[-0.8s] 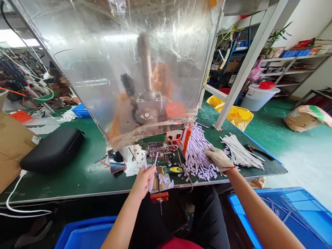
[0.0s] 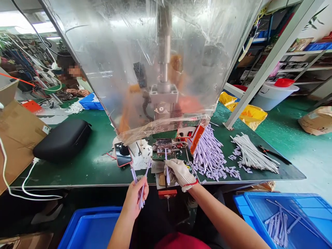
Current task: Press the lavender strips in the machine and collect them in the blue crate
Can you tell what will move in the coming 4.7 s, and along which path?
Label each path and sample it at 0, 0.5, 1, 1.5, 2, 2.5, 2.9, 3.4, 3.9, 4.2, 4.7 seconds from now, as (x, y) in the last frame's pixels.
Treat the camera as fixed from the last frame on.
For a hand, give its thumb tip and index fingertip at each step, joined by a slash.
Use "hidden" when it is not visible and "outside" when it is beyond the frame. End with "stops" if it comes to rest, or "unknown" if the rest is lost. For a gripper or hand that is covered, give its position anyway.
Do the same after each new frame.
bunch of lavender strips: (139, 190) (142, 185) (143, 183) (157, 172) (146, 176) (140, 188) (139, 187) (144, 180) (151, 180) (151, 174) (150, 174)
lavender strip: (146, 174) (154, 175) hidden hidden hidden hidden hidden hidden hidden hidden hidden
lavender strip: (167, 168) (167, 170) (170, 169) (170, 169) (153, 168) hidden hidden hidden hidden hidden hidden
lavender strip: hidden hidden hidden hidden (222, 134) (168, 172) (168, 168) (168, 170) (169, 169) (169, 169) (158, 165)
left hand: (146, 175)/(144, 189) (153, 177)/(152, 187) (156, 181)/(154, 188) (169, 164)/(168, 168) (154, 165)/(152, 174) (145, 172)/(147, 179) (146, 173)/(147, 183) (155, 175)/(154, 185) (159, 182)/(154, 188) (161, 165)/(159, 169) (159, 166)/(157, 173)
right hand: (165, 161)/(169, 169) (167, 157)/(170, 165) (200, 159)/(199, 166) (202, 140)/(203, 142) (220, 136)/(219, 140) (166, 163)/(169, 170) (166, 160)/(167, 167) (169, 156)/(171, 164) (197, 165)/(197, 173) (208, 150)/(211, 154) (213, 144)/(213, 147)

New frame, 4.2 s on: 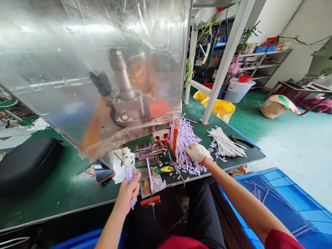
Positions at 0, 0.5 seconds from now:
lavender strip: (150, 175) (138, 172)

